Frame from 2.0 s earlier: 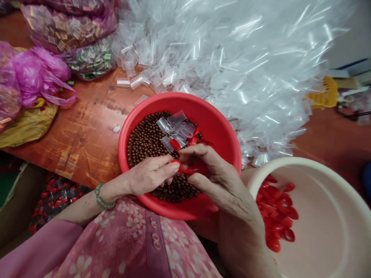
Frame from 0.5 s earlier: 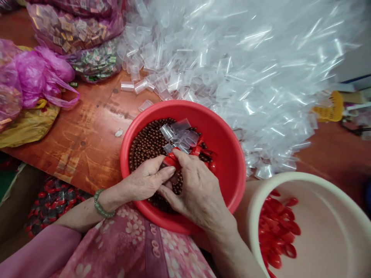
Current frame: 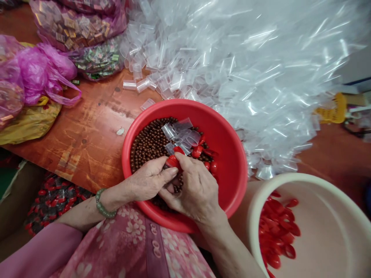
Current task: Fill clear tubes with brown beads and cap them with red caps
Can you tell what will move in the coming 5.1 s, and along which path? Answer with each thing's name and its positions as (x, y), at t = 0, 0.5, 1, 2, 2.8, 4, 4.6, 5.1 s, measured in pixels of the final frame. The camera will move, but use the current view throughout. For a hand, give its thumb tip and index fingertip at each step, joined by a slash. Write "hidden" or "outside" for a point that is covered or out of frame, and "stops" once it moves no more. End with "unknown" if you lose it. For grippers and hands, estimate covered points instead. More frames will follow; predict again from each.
clear plastic tube: (170, 174) (165, 176) (161, 182) hidden hidden hidden hidden hidden
red flip cap: (173, 161) (170, 160) (163, 168) hidden hidden hidden hidden hidden
clear plastic tube: hidden hidden hidden (171, 142) (146, 161) (170, 170) (172, 163) (178, 159)
left hand: (180, 169)/(180, 173) (167, 145)/(174, 177) (163, 158)/(162, 170) (41, 194)/(31, 207) (150, 193)/(141, 192) (173, 179)/(188, 167) (175, 173)/(178, 167) (175, 169)/(180, 161)
right hand: (159, 179)/(170, 151) (154, 179)/(170, 149) (152, 183)/(164, 159) (162, 148)/(166, 141) (145, 165)/(147, 163) (165, 169)/(164, 169) (172, 169)/(163, 164) (187, 182)/(183, 154)

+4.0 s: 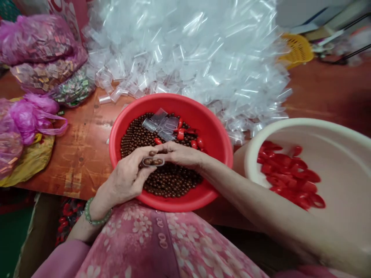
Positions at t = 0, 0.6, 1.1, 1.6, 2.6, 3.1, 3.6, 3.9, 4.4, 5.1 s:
clear plastic tube: (152, 161) (152, 155) (151, 150) (146, 156) (148, 154) (153, 153) (151, 149) (144, 147) stops
red flip cap: hidden hidden hidden hidden (165, 145) (165, 145) (156, 144) (166, 132) (168, 144) (158, 142)
left hand: (153, 167)/(161, 154) (153, 163)/(154, 157) (153, 159)/(155, 151) (154, 163)/(158, 154) (155, 161)/(154, 151) (160, 159)/(161, 153) (158, 155)/(160, 150) (156, 153)/(154, 150) (164, 153)/(159, 138) (164, 150)/(161, 146)
right hand: (150, 162)/(154, 163) (154, 160)/(149, 159) (159, 166)/(154, 145) (153, 164)/(150, 155) (169, 162)/(171, 157) (195, 146)/(193, 148) (167, 153)/(165, 154) (167, 145)/(169, 138) (172, 157)/(167, 150) (163, 163)/(156, 145)

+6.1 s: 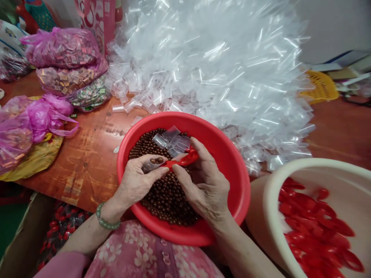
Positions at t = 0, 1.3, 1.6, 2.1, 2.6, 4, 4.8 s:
clear plastic tube: (153, 164) (163, 158) (172, 164) (165, 160) (161, 162) (164, 163) (154, 161)
red flip cap: (181, 161) (193, 156) (202, 155) (179, 153) (165, 156) (162, 153) (150, 151)
left hand: (171, 169)/(168, 163) (178, 169)/(181, 155) (184, 171)/(187, 163) (188, 173)/(189, 164) (175, 173)/(186, 166) (175, 169)/(170, 171) (167, 163)/(164, 172)
right hand: (175, 166)/(190, 137) (193, 159)/(197, 147) (204, 156)/(212, 141) (184, 159)/(183, 147) (171, 161)/(165, 151) (171, 153)/(170, 148) (151, 169)/(156, 145)

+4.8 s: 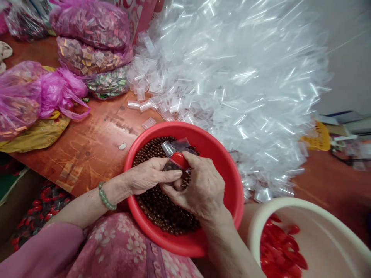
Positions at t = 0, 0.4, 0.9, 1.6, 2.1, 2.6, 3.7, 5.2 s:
clear plastic tube: (172, 168) (165, 181) (94, 216) hidden hidden hidden hidden hidden
red flip cap: (179, 160) (169, 169) (97, 204) hidden hidden hidden hidden hidden
clear plastic tube: hidden hidden hidden (188, 155) (183, 163) (160, 183) (166, 186) (160, 167)
left hand: (192, 176)/(179, 182) (174, 155)/(175, 171) (101, 192)/(104, 213) (93, 191)/(95, 184) (154, 181)/(158, 179) (156, 180)/(158, 180) (165, 190)/(173, 186) (174, 184)/(169, 166)
right hand: (163, 174)/(178, 153) (157, 181)/(165, 162) (172, 187)/(170, 167) (189, 160)/(187, 151) (176, 173)/(179, 159) (159, 191)/(158, 179) (179, 179)/(175, 176) (196, 166)/(192, 157)

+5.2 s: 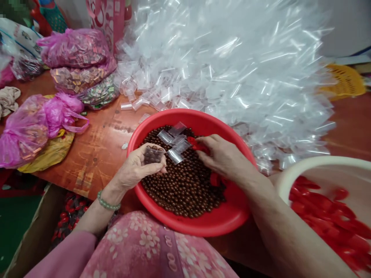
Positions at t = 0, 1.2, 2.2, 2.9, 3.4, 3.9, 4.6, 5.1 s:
clear plastic tube: (154, 156) (166, 165) (167, 163) (164, 164) (164, 168) (165, 174) (160, 164) (158, 166)
red flip cap: (195, 144) (165, 155) (176, 144) (158, 152) (155, 159) (165, 165) (161, 156) (160, 156)
left hand: (168, 167)/(163, 153) (180, 174)/(174, 175) (182, 172)/(177, 165) (181, 173)/(180, 171) (180, 174)/(185, 174) (188, 182)/(177, 187) (173, 163)/(173, 171) (171, 164)/(171, 174)
right hand: (197, 149)/(192, 142) (180, 163)/(173, 160) (183, 152)/(183, 141) (168, 159)/(166, 157) (161, 178)/(160, 163) (164, 153)/(144, 152) (156, 177)/(160, 149) (156, 176)/(157, 151)

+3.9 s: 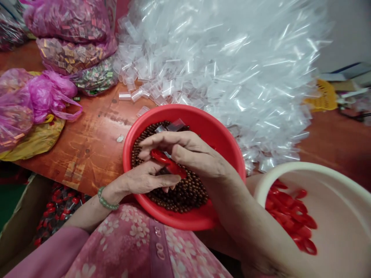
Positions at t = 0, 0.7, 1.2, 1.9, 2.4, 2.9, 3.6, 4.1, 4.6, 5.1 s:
clear plastic tube: (164, 171) (161, 161) (159, 162) (153, 186) hidden hidden hidden hidden hidden hidden
red flip cap: (168, 163) (163, 152) (161, 153) (152, 173) hidden hidden hidden hidden hidden hidden
clear plastic tube: hidden hidden hidden (172, 151) (171, 150) (159, 154) (156, 165) (165, 178) (171, 166) (177, 162)
left hand: (190, 181)/(175, 185) (176, 160)/(172, 168) (174, 161)/(170, 171) (146, 160)/(154, 165) unknown
right hand: (176, 151)/(147, 147) (155, 174)/(165, 145) (154, 172)/(161, 147) (150, 185)/(154, 164) (171, 158)/(172, 153) (161, 157)/(160, 157) (154, 170)/(155, 174) (156, 172)/(158, 175) (160, 168)/(161, 169) (193, 166)/(185, 156)

